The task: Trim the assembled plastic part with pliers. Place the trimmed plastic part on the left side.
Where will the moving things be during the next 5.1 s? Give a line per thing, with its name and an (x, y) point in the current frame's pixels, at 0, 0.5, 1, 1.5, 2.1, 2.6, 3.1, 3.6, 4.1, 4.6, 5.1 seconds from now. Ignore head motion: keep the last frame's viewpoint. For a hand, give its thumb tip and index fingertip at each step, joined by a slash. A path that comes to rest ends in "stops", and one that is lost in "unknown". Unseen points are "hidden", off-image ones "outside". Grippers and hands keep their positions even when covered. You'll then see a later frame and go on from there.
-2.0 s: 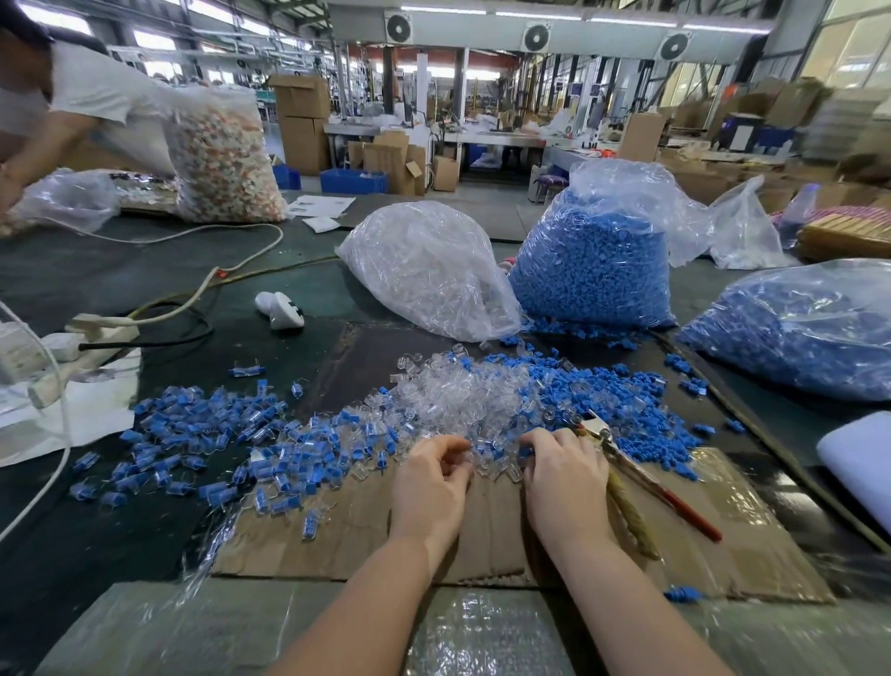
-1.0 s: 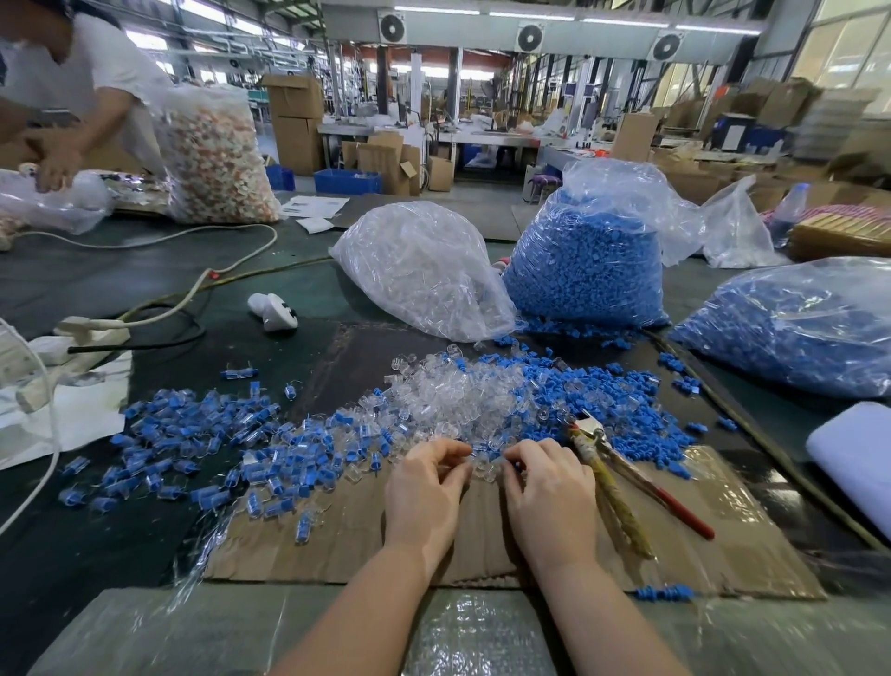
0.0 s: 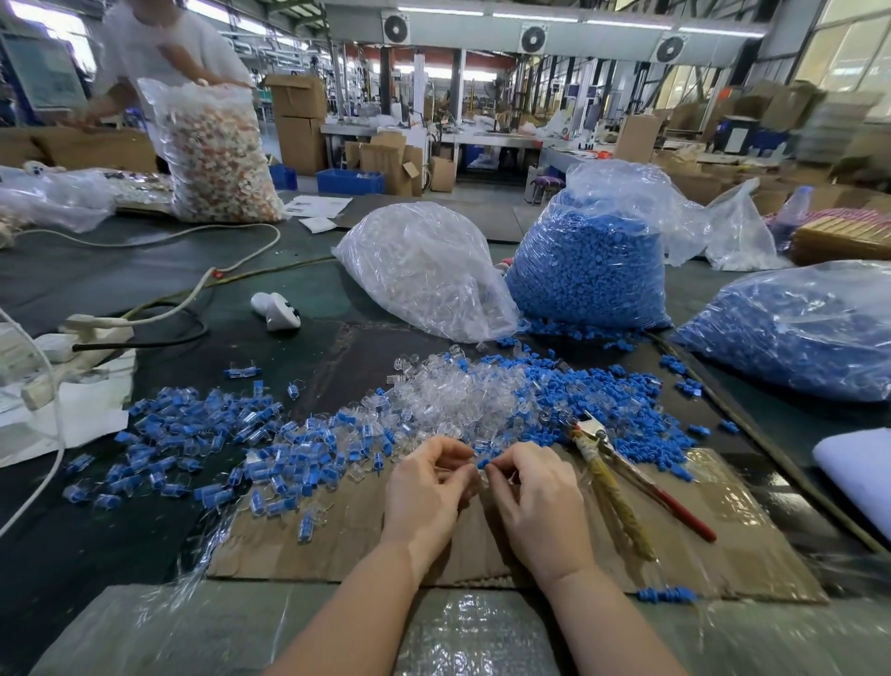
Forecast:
red and yellow handled pliers: (622, 477) (622, 477) (622, 477) (622, 477) (608, 463) (506, 479) (513, 489) (511, 488) (510, 484) (605, 460) (609, 467)
transparent plastic part: (469, 463) (469, 461) (473, 465) (471, 461) (461, 446) (453, 439) (452, 440) (451, 439) (449, 440) hidden hidden
small blue plastic part: (483, 464) (479, 465) (480, 468) (477, 465) (466, 451) (458, 441) (456, 442) hidden hidden hidden hidden
left hand: (471, 468)/(477, 457) (467, 464)/(479, 453) (469, 466)/(483, 457) (472, 464)/(477, 454) (461, 454)/(464, 443) (452, 448)/(451, 436) (448, 446)/(450, 435) (450, 450)/(451, 436) (445, 450)/(447, 435) (424, 446)/(415, 416) (423, 448)/(374, 409)
right hand: (487, 470)/(496, 480) (481, 481)/(479, 457) (474, 479)/(475, 464) (475, 479)/(476, 456) (591, 476)/(623, 470) (498, 486)/(508, 507) (521, 515)/(514, 510) (519, 514)/(513, 515) (503, 520)/(489, 500) (587, 474)/(606, 439) (579, 464)/(624, 433)

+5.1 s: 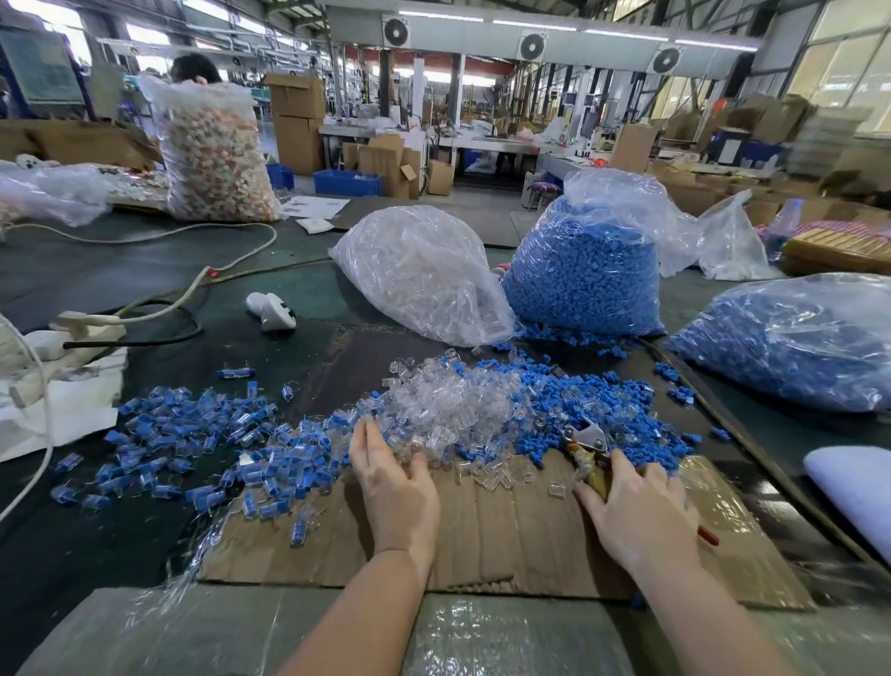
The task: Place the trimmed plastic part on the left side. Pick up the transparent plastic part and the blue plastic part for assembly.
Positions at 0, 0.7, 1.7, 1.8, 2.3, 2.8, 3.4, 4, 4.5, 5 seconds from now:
red and yellow handled pliers: (603, 474) (625, 484) (625, 484) (625, 484) (625, 484) (625, 484) (625, 484) (590, 454) (501, 494) (496, 494)
transparent plastic part: hidden (470, 469) (470, 467) (474, 469) (472, 467) (473, 466) (465, 463) (452, 446) (442, 441) (441, 442)
small blue plastic part: hidden hidden (480, 471) (483, 473) (479, 471) (480, 471) hidden hidden (448, 444) (445, 444)
left hand: (418, 452)/(369, 412) (475, 463)/(482, 444) (473, 466)/(482, 461) (477, 468)/(485, 466) (470, 463)/(481, 458) (472, 464)/(480, 461) (467, 465)/(474, 459) (451, 451)/(454, 442) (440, 446)/(444, 437) (437, 443)/(439, 438)
right hand: (572, 471)/(617, 440) (539, 453)/(519, 440) (485, 478)/(481, 473) (484, 481)/(483, 480) (480, 482)/(469, 455) (475, 481)/(468, 462) (551, 463)/(575, 429) (572, 449)/(592, 468) (481, 514)/(479, 515) (495, 517)/(484, 514)

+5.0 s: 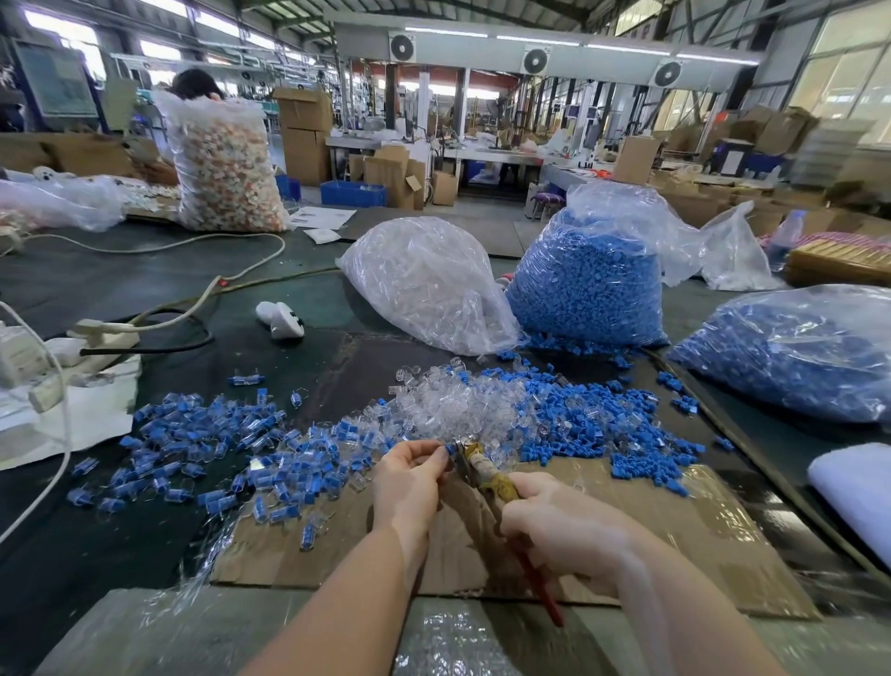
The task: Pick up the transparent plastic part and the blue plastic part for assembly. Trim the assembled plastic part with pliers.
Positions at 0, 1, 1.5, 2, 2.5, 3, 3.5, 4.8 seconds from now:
red and yellow handled pliers: (503, 499) (505, 500) (513, 491) (600, 474) (617, 485) stops
left hand: (444, 449)/(446, 445) (445, 454)/(446, 447) (446, 454)/(446, 448) (446, 449)/(447, 443) (371, 446)/(366, 436) (430, 445)/(429, 435) (486, 482)/(494, 469) (482, 470)/(489, 464)
right hand: (501, 522)/(490, 519) (501, 509)/(485, 519) (507, 532)/(491, 483) (581, 478)/(614, 437) (521, 481)/(522, 444) (519, 482)/(523, 464) (492, 473)/(481, 469) (544, 463)/(528, 442)

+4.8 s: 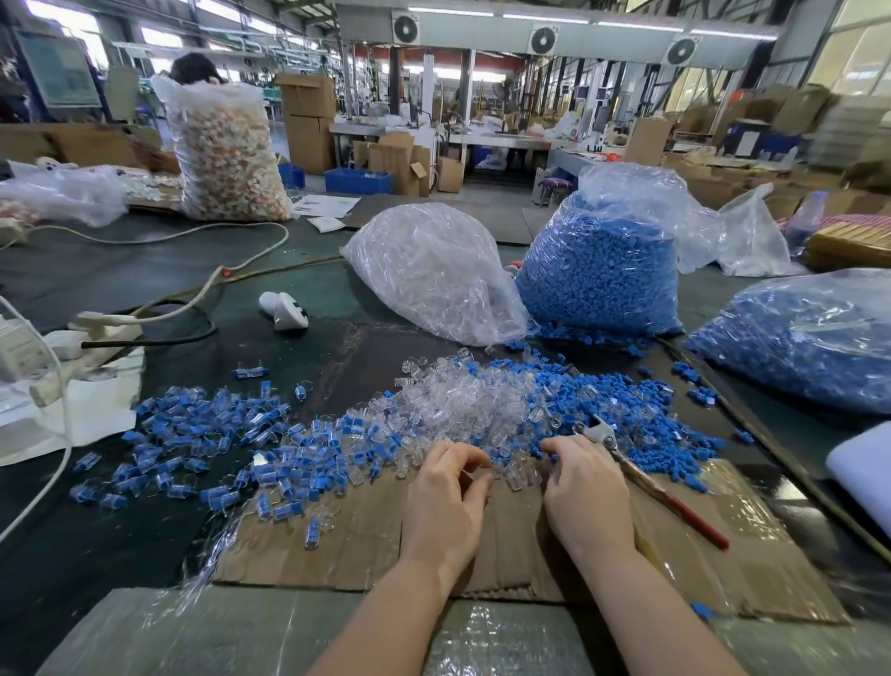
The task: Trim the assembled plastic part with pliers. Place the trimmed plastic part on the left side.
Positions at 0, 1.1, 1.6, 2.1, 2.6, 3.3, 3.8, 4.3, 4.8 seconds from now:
red and yellow handled pliers: (635, 482) (635, 482) (635, 482) (635, 482) (635, 482) (621, 472) (618, 474) (597, 448) (528, 500)
transparent plastic part: (486, 471) (481, 464) (489, 472) (487, 472) (490, 474) (478, 461) (474, 452) (473, 451) (466, 445)
small blue plastic part: hidden (512, 469) (500, 477) (495, 476) (497, 479) hidden hidden hidden (472, 447)
left hand: (491, 466)/(498, 460) (482, 466)/(492, 458) (488, 474)/(496, 468) (485, 470)/(496, 467) (487, 468)/(494, 464) (479, 464)/(479, 456) (475, 457)/(473, 449) (475, 454)/(472, 446) (466, 450)/(464, 445)
right hand: (556, 459)/(539, 437) (520, 469)/(513, 467) (505, 478)/(514, 496) (495, 484)/(497, 488) (493, 490)/(488, 469) (577, 465)/(628, 440) (603, 486)/(632, 468) (585, 456)/(588, 468) (526, 510)/(527, 522)

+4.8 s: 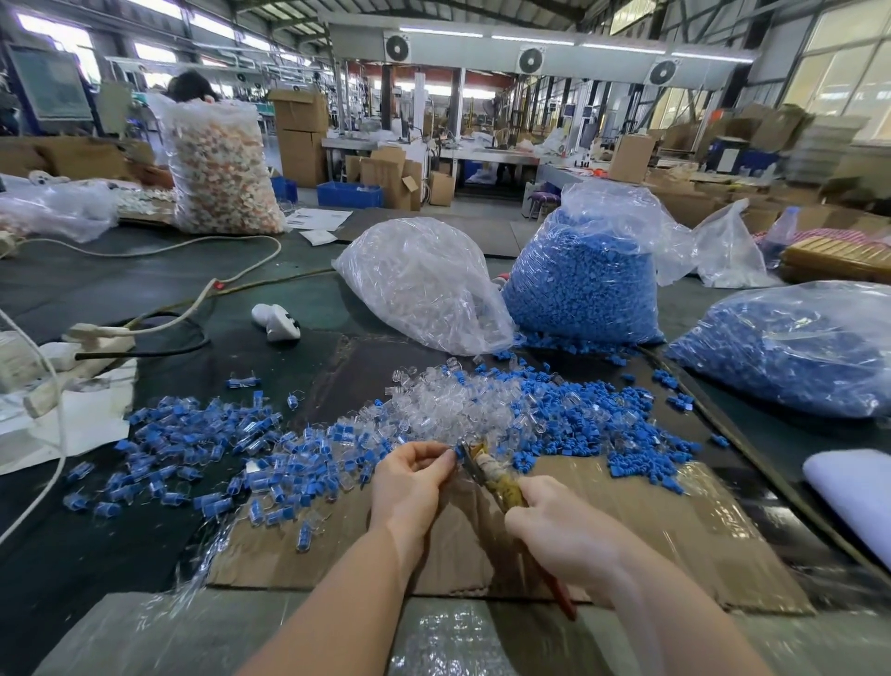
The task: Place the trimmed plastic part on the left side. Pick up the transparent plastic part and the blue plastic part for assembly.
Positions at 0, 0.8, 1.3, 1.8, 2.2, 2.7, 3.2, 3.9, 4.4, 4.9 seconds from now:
red and yellow handled pliers: (510, 498) (510, 501) (510, 503) (537, 481) (575, 476) (605, 489) stops
left hand: (454, 455)/(452, 451) (453, 459)/(451, 454) (450, 455)/(451, 450) (447, 456)/(445, 450) (434, 449)/(443, 439) (367, 442)/(375, 430) (475, 479)/(486, 463) (495, 494)/(505, 470) (486, 484)/(494, 457) (487, 491)/(494, 477)
right hand: (510, 510)/(511, 521) (508, 502)/(493, 502) (510, 515)/(497, 523) (525, 512)/(516, 481) (550, 479)/(583, 450) (532, 465)/(518, 456) (528, 482)/(517, 475) (494, 494)/(481, 480) (520, 477)/(520, 422) (526, 488)/(512, 478)

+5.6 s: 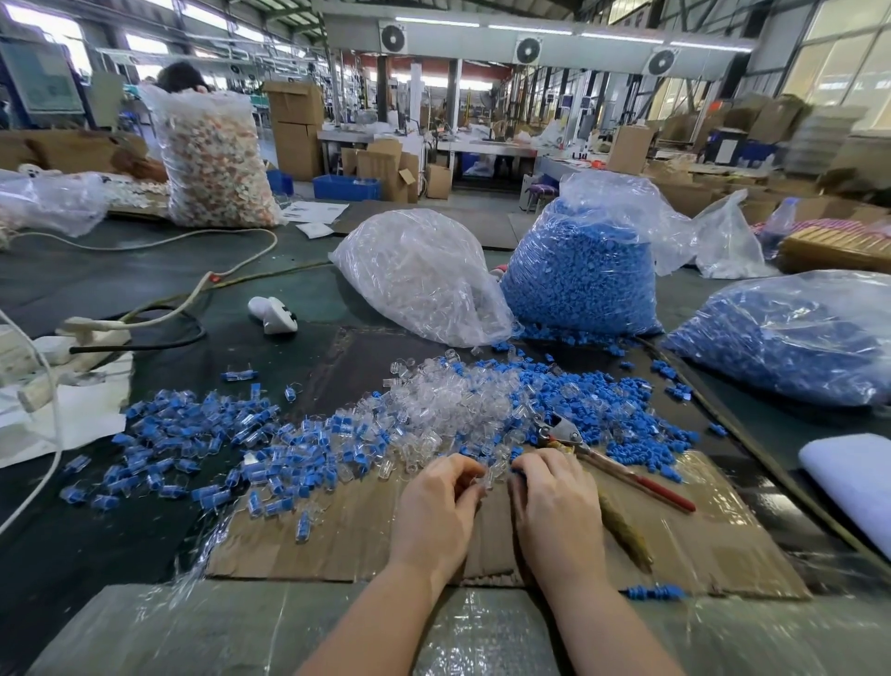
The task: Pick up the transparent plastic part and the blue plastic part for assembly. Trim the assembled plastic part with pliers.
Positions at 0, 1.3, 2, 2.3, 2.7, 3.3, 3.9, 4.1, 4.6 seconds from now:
red and yellow handled pliers: (607, 478) (607, 478) (607, 478) (607, 478) (607, 478) (591, 470) (570, 450) (536, 462) (508, 477)
transparent plastic part: (484, 478) (476, 476) (482, 479) (484, 479) (479, 471) (473, 458) (462, 441) (455, 435) (449, 428)
small blue plastic part: (512, 470) (488, 476) (489, 483) (489, 481) hidden hidden hidden hidden (454, 430)
left hand: (483, 479)/(491, 466) (476, 475)/(485, 470) (478, 475)/(492, 472) (477, 475)/(491, 471) (476, 473)/(482, 470) (471, 460)/(472, 455) (459, 444)/(463, 440) (452, 437)/(457, 440) (443, 427)/(448, 429)
right hand: (520, 497)/(517, 484) (491, 488)/(499, 494) (476, 494)/(478, 472) (476, 490)/(482, 472) (493, 484)/(502, 451) (578, 483)/(614, 443) (556, 473)/(556, 456) (535, 500)/(529, 496) (516, 519)/(497, 510)

